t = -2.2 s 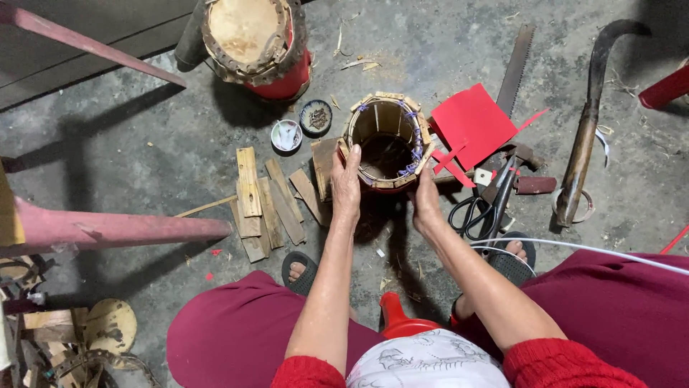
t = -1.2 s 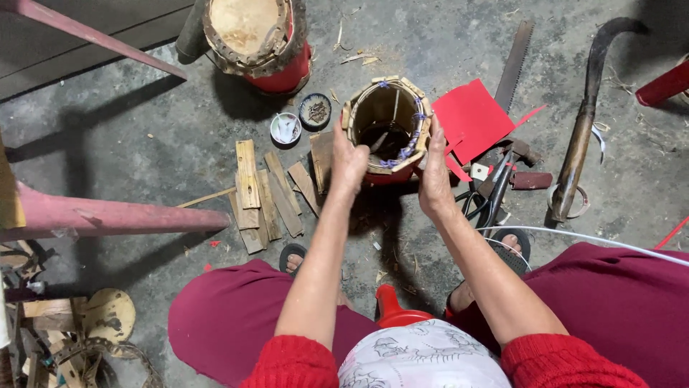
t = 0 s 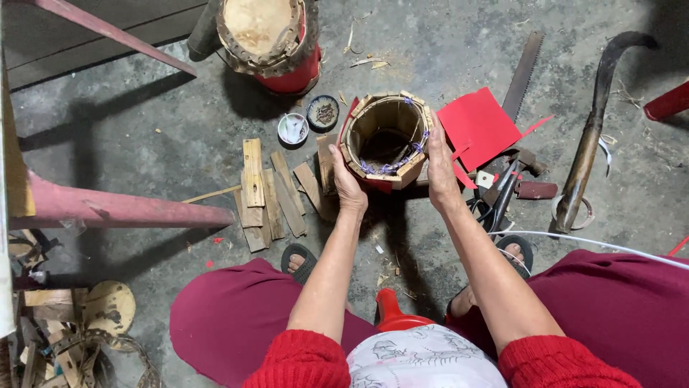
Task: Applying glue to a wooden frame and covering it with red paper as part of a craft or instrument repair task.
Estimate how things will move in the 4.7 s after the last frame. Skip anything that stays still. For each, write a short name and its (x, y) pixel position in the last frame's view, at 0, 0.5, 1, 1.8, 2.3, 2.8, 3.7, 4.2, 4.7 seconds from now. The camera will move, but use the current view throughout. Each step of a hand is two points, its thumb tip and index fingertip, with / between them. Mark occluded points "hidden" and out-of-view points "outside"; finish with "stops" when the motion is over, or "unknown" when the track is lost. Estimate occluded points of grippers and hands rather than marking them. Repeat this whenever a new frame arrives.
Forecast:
wooden drum frame with red paper: (386, 140) (384, 141) (384, 138) (387, 139) (388, 132) (386, 146) (397, 161) (412, 150) (406, 161)
left hand: (332, 140)/(340, 126) (326, 143)/(343, 140) (356, 131)/(339, 126) (368, 146)/(343, 125) (355, 131)/(348, 102) (353, 145)/(360, 115) (355, 161)/(374, 116) (365, 173)/(406, 153) (366, 169)/(387, 161)
right hand: (431, 127)/(430, 107) (418, 135)/(427, 111) (416, 138)/(428, 113) (423, 129)/(432, 109) (432, 140)/(437, 128) (409, 254)/(410, 227) (452, 162)/(436, 157) (442, 174)/(426, 171) (469, 152)/(476, 149)

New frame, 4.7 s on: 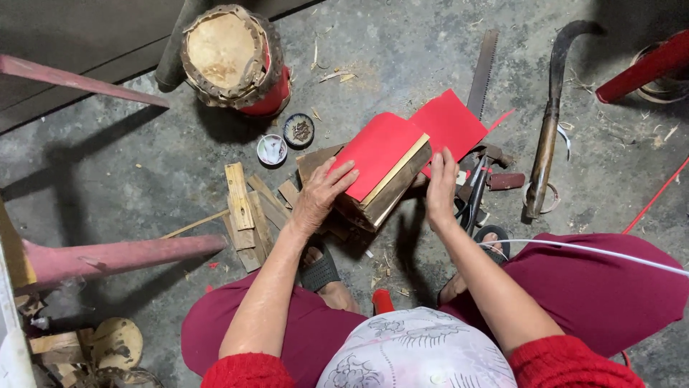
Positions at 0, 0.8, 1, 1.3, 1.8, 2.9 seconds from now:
wooden drum frame with red paper: (378, 170) (355, 175) (353, 176) (352, 176) (351, 170) (342, 158)
left hand: (341, 182)/(360, 172) (305, 177)/(285, 146) (289, 188)/(281, 171) (319, 182)/(320, 188) (321, 180)/(315, 180) (357, 187)/(337, 160)
right hand: (436, 154)/(444, 149) (386, 155)/(389, 164) (386, 157)/(388, 165) (383, 161)/(388, 164) (351, 212)/(353, 163) (344, 179)/(339, 145)

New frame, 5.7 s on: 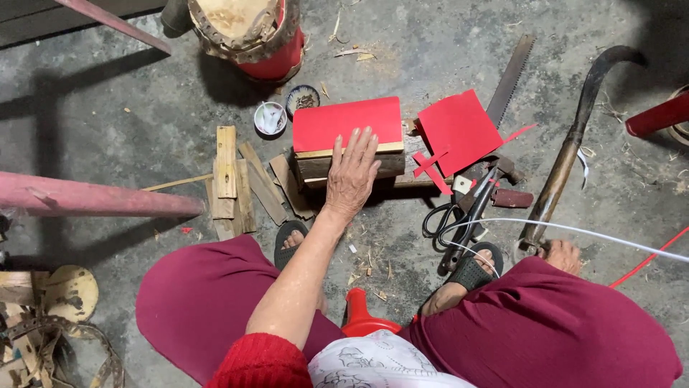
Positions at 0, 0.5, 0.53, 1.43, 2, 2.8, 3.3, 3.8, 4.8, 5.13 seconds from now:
white tape roll: hidden hidden hidden (395, 184) (383, 159) (414, 160) (390, 151) (378, 166) (381, 179) (378, 184)
left hand: (380, 159)/(376, 135) (383, 154)/(381, 132) (381, 154)/(380, 132) (358, 141)/(371, 142) (371, 152)/(374, 153) (371, 165)/(364, 137) (382, 158)/(373, 118) (375, 148)/(383, 144) (380, 159)/(385, 153) (381, 167)/(385, 162)

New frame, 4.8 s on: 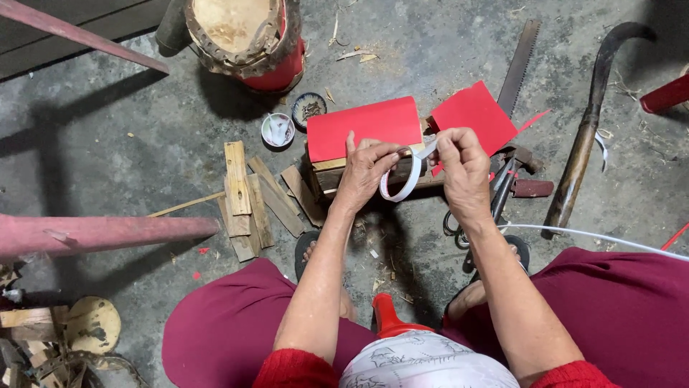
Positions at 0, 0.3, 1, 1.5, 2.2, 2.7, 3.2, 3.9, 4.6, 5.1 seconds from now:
white tape roll: (401, 175) (398, 180) (398, 190) (391, 185) (388, 185) (389, 181) (377, 154) (389, 164) (389, 173) (386, 173)
left hand: (397, 155)/(402, 149) (398, 163)/(402, 158) (402, 170)/(406, 162) (396, 167)/(399, 161) (394, 166)/(398, 163) (394, 162)/(399, 157) (379, 135)/(386, 128) (390, 149)/(394, 136) (387, 157)/(400, 150) (402, 160)/(400, 152)
right hand: (444, 137)/(435, 143) (461, 130)/(455, 132) (470, 133)/(458, 136) (442, 144)/(445, 143) (476, 133)/(472, 131) (423, 149)/(426, 141) (419, 155)/(421, 147) (427, 148)/(432, 137) (425, 143)/(429, 146) (423, 144)/(428, 146)

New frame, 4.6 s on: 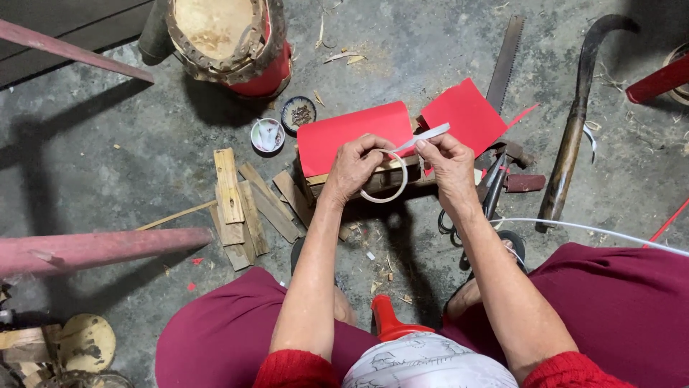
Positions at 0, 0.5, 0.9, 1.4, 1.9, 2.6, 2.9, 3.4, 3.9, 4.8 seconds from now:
black-handled scissors: (482, 191) (482, 191) (482, 191) (482, 191) (486, 197) (503, 200) (489, 207) (451, 201) (439, 183) (439, 181)
left hand: (379, 159)/(392, 152) (394, 161)/(392, 154) (391, 154)/(388, 151) (393, 141)/(389, 137) (394, 142)/(390, 139) (398, 138)/(395, 137) (397, 136)/(396, 136) (395, 135)/(393, 135) (397, 140)/(398, 139) (396, 140)/(399, 139)
right hand: (416, 143)/(420, 146) (415, 145)/(419, 146) (408, 172)/(412, 177) (435, 253)/(436, 251) (455, 216)/(479, 189) (465, 220)/(478, 216) (456, 223)/(451, 203) (422, 222)/(432, 197) (411, 207)/(421, 183) (408, 208)/(420, 183)

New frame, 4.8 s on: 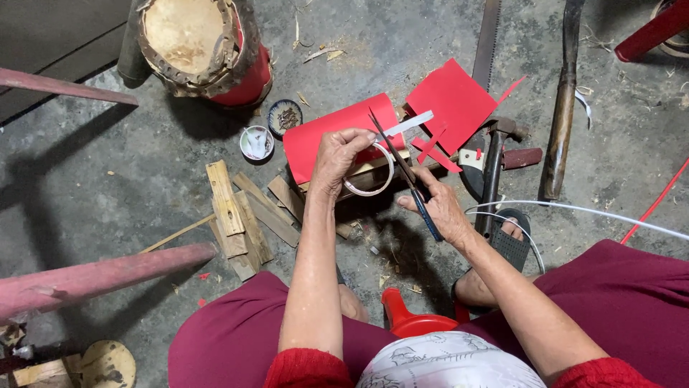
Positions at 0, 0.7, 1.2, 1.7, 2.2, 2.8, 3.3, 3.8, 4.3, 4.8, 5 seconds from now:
white tape roll: (368, 169) (366, 170) (361, 168) (357, 166) (350, 169) (362, 178) (364, 176) (363, 178) (362, 177) (467, 130) (440, 134)
black-handled scissors: (410, 179) (409, 180) (411, 189) (408, 198) (405, 192) (422, 184) (424, 188) (408, 231) stops
short strip of white tape: hidden (388, 126) (396, 127) (385, 138) (377, 149) (382, 144) (378, 142) (376, 142) (374, 142) (371, 138) (372, 145)
left hand: (372, 137)/(376, 135) (375, 138)/(378, 136) (361, 134)/(369, 140) (335, 122)/(354, 129) (333, 119)/(349, 129) (374, 143)/(374, 135) (375, 145)/(373, 140) (373, 144)/(371, 142) (371, 144)/(369, 141) (366, 137)/(365, 139) (368, 142)/(366, 143)
right hand: (397, 203)/(406, 176) (397, 205)/(406, 181) (399, 207)/(403, 185) (403, 207)/(396, 194) (400, 220)/(411, 184) (429, 205)/(432, 169) (431, 209)/(431, 174) (423, 243)/(412, 221) (384, 190)/(388, 178) (470, 148)/(466, 151) (450, 150)/(450, 153)

